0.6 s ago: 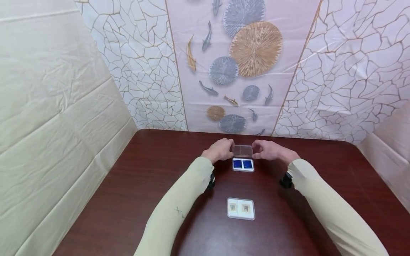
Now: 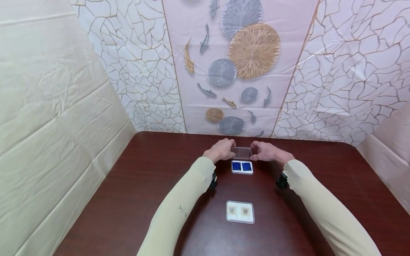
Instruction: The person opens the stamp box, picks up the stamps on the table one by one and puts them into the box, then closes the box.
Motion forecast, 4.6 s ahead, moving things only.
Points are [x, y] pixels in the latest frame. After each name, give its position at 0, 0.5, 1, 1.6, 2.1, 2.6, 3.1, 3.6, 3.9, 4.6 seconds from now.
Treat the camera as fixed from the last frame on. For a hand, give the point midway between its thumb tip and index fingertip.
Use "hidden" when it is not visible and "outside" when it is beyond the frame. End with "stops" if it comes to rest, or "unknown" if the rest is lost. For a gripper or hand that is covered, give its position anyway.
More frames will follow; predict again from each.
clear plastic box lid: [242, 153] [241, 153] [241, 153] [242, 153] [242, 153] [244, 152] [247, 177] stops
left hand: [238, 150] [240, 151] [240, 152] [240, 152] [240, 153] [241, 153] [238, 149] [241, 162] [242, 168] [244, 174]
right hand: [254, 153] [251, 153] [251, 152] [250, 152] [251, 154] [252, 153] [252, 155] [255, 161] [254, 164] [252, 173]

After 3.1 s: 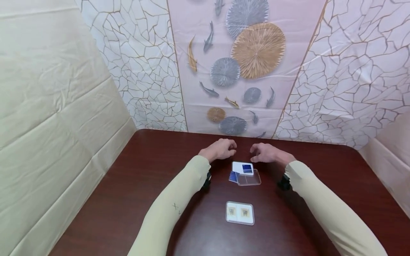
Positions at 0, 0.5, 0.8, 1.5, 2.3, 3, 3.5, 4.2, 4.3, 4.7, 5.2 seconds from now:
clear plastic box lid: [249, 178] [249, 178] [249, 178] [247, 177] [246, 175] [248, 171] [243, 167] stops
blue stamp: [234, 177] [234, 177] [234, 177] [234, 177] [234, 176] [238, 172] [238, 171] [237, 171] [238, 171] stops
left hand: [240, 150] [242, 162] [244, 168] [245, 175] [241, 172] [241, 165] [238, 158] [236, 161] stops
right hand: [254, 156] [256, 162] [255, 165] [253, 174] [254, 175] [257, 172] [252, 168] stops

